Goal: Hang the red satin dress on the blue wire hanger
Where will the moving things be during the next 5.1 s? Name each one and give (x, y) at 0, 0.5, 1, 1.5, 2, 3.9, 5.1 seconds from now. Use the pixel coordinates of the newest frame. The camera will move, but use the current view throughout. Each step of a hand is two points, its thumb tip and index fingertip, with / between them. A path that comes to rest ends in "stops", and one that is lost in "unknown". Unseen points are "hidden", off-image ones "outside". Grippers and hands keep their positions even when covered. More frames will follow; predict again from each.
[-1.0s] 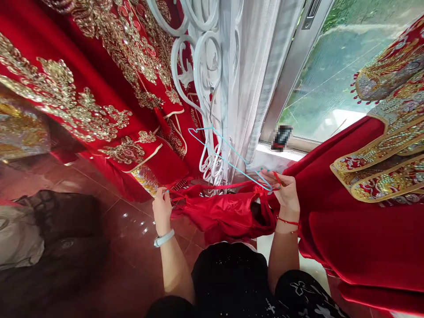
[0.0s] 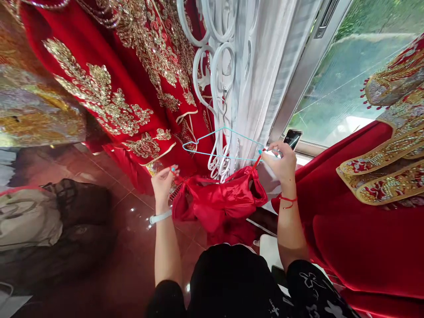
red satin dress: (222, 203) (228, 197) (228, 199) (221, 203) (224, 202) (234, 194) (235, 199)
left hand: (176, 169)/(176, 168) (195, 155)/(196, 155) (201, 210)/(198, 215) (179, 171)/(171, 178) (196, 162)/(191, 156) (248, 159)/(248, 150) (253, 158)/(252, 157)
right hand: (263, 153)/(267, 153) (259, 141)/(258, 138) (197, 167)/(195, 168) (199, 172)/(197, 173) (202, 172)/(199, 173) (271, 174)/(273, 178) (256, 190)/(256, 190)

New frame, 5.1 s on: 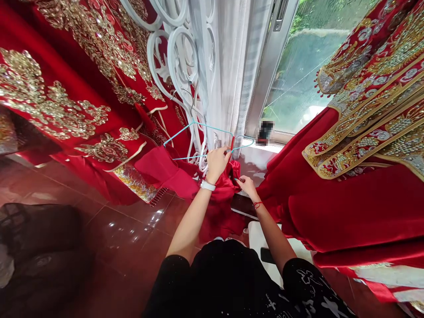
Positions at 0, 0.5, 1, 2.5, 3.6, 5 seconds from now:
red satin dress: (219, 194) (221, 192) (223, 191) (218, 186) (204, 193) (202, 195)
left hand: (230, 152)/(230, 150) (230, 152)/(229, 151) (232, 153)/(233, 151) (230, 155)/(234, 152) (168, 156)/(151, 146) (132, 179)/(134, 170)
right hand: (239, 182)/(238, 183) (259, 162)/(259, 158) (242, 138)/(241, 138) (243, 136)/(239, 146) (227, 144)/(231, 132) (236, 137)/(233, 140)

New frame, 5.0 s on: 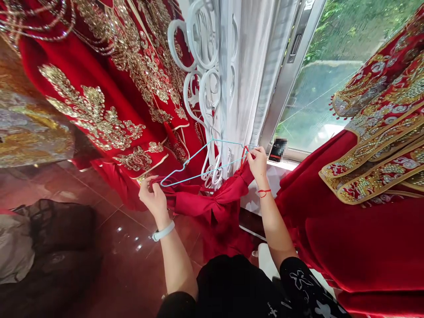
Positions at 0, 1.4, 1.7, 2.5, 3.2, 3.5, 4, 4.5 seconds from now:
red satin dress: (215, 208) (218, 208) (219, 216) (223, 225) (218, 216) (214, 218) (216, 216) (218, 213)
left hand: (154, 187)/(157, 178) (165, 193)/(168, 188) (164, 196)/(167, 192) (183, 208)/(182, 201) (168, 198)/(162, 196) (162, 202)/(159, 196) (167, 201)/(147, 190) (159, 195)/(121, 197)

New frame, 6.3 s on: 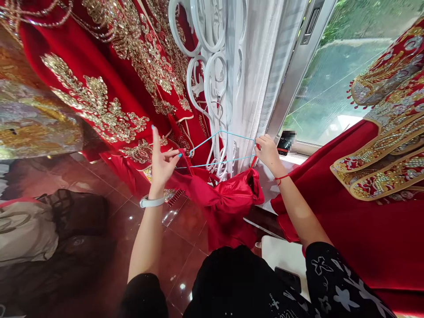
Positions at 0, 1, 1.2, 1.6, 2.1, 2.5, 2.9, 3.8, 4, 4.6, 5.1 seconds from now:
red satin dress: (224, 200) (223, 201) (222, 202) (223, 199) (225, 195) (228, 198) (227, 198) (229, 198) (226, 197) (229, 193) (234, 192)
right hand: (257, 146)/(258, 150) (193, 165)/(192, 163) (186, 166)/(186, 167) (192, 165)/(189, 166) (254, 175)/(257, 169) (266, 178)/(266, 181) (275, 180)/(275, 177) (257, 149)/(265, 123) (260, 154)/(260, 135) (280, 162)/(274, 164) (273, 137)/(270, 146)

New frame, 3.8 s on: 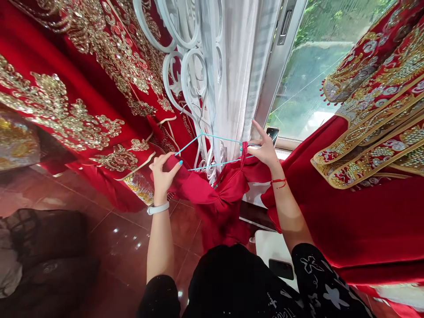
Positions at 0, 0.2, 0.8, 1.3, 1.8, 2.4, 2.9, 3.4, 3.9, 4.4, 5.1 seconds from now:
red satin dress: (219, 200) (216, 199) (219, 194) (223, 193) (219, 194) (220, 194) (221, 201) (214, 200) (214, 201) (214, 192) (219, 207)
left hand: (180, 162)/(176, 154) (179, 162)/(175, 154) (177, 161)/(174, 155) (180, 161)/(177, 155) (181, 164)/(177, 158) (177, 163)/(173, 158) (177, 164)/(171, 158) (170, 166)/(167, 160) (168, 163)/(167, 161) (140, 165)/(142, 159) (164, 187)/(165, 183)
right hand: (243, 148)/(249, 122) (246, 152)/(245, 133) (266, 159)/(261, 161) (258, 135)/(255, 144) (243, 144)/(240, 130) (239, 148)/(232, 145) (237, 147)/(232, 145) (241, 147)/(233, 142) (241, 146)/(232, 145) (256, 138)/(245, 137) (253, 168)/(252, 172)

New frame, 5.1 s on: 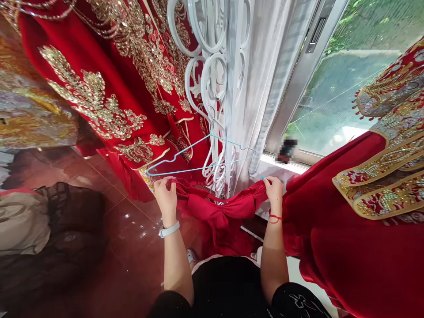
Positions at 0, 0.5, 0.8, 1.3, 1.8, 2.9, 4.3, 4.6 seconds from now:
blue wire hanger: (209, 153) (209, 153) (209, 153) (214, 148) (205, 150) (217, 149) stops
left hand: (172, 182)/(174, 179) (178, 189)/(181, 183) (179, 192)/(182, 190) (178, 194)/(179, 198) (183, 194)/(181, 188) (186, 186)/(187, 180) (182, 166)/(176, 149) (191, 179)/(191, 165)
right hand: (264, 178)/(262, 182) (265, 177)/(265, 182) (263, 176)/(271, 165) (264, 171)/(291, 156) (241, 162)/(244, 139) (222, 155)/(217, 145) (194, 175)/(190, 176) (196, 177)/(193, 177)

